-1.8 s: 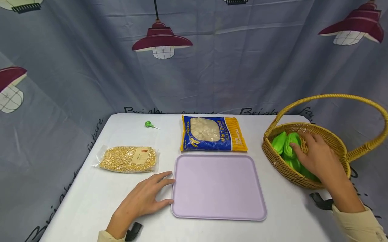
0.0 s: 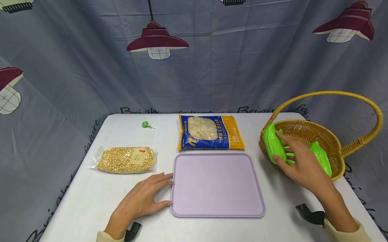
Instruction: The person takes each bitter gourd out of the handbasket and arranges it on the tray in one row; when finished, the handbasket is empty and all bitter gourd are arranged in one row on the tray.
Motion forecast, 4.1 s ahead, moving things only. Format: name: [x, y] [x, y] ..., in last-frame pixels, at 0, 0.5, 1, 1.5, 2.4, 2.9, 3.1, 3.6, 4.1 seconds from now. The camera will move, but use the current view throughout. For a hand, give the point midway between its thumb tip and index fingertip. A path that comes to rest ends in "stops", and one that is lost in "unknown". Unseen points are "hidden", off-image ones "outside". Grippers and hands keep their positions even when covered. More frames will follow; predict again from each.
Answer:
green bitter gourd: [274, 144] [251, 155] [231, 163] [210, 171] [188, 171] [185, 169] stops
right hand: [279, 146] [254, 156] [234, 162] [212, 171] [188, 169] [186, 167] [185, 167] [187, 166] [209, 160]

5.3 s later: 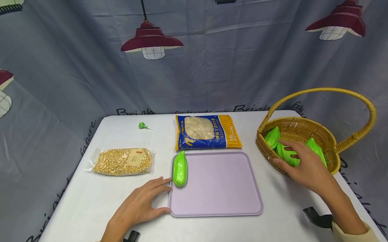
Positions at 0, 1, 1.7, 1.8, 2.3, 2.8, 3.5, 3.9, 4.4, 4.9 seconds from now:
green bitter gourd: [316, 153] [314, 155] [312, 154] [313, 154] [312, 152] [305, 151] [277, 150] [261, 154] [238, 164] [223, 166]
right hand: [282, 152] [318, 149] [315, 154] [316, 154] [319, 152] [310, 150] [281, 153] [261, 155] [239, 162] [224, 164]

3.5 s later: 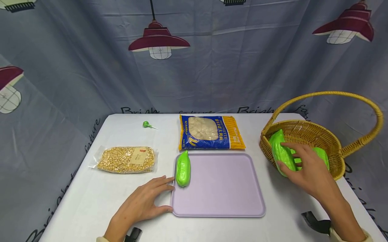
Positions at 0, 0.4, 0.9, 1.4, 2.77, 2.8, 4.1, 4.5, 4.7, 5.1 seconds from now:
green bitter gourd: [282, 153] [265, 156] [242, 166] [227, 167] [202, 169] [202, 169] [197, 169] stops
right hand: [285, 156] [265, 158] [242, 163] [228, 165] [201, 166] [200, 166] [199, 164] [200, 164] [204, 163] [220, 161]

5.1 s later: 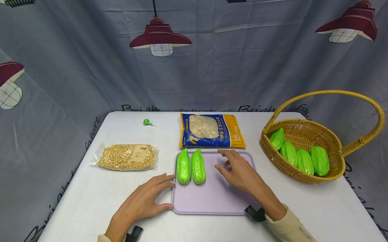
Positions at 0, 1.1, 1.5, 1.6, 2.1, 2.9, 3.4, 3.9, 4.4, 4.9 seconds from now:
green bitter gourd: [289, 154] [289, 154] [289, 154] [289, 154] [289, 152] [288, 150] [291, 151] [297, 154] [298, 149] [281, 150]
right hand: [221, 159] [281, 151] [292, 149] [295, 149] [294, 149] [291, 148] [297, 149] [304, 151] [302, 145] [287, 148]

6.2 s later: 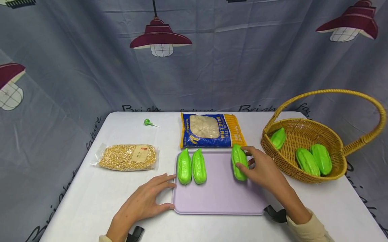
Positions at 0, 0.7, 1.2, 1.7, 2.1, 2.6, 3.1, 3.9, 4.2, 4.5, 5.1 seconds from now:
green bitter gourd: [239, 163] [221, 166] [213, 166] stops
right hand: [243, 157] [224, 160] [216, 160] [213, 160] [214, 160] [221, 158] [239, 151] [274, 138] [277, 134] [279, 133] [286, 135]

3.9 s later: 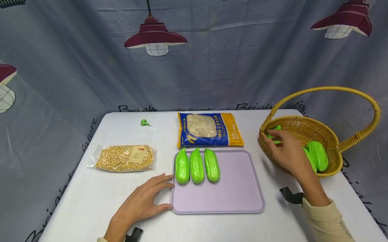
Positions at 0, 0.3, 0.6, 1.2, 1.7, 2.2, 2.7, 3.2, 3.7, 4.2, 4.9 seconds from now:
green bitter gourd: [275, 136] [275, 137] [276, 136] [279, 138] [281, 138] [285, 138] [285, 139] [268, 146] [247, 156] [231, 163] [224, 165]
right hand: [271, 136] [274, 132] [276, 131] [283, 132] [285, 136] [289, 135] [289, 138] [271, 147] [249, 155] [233, 162] [225, 162]

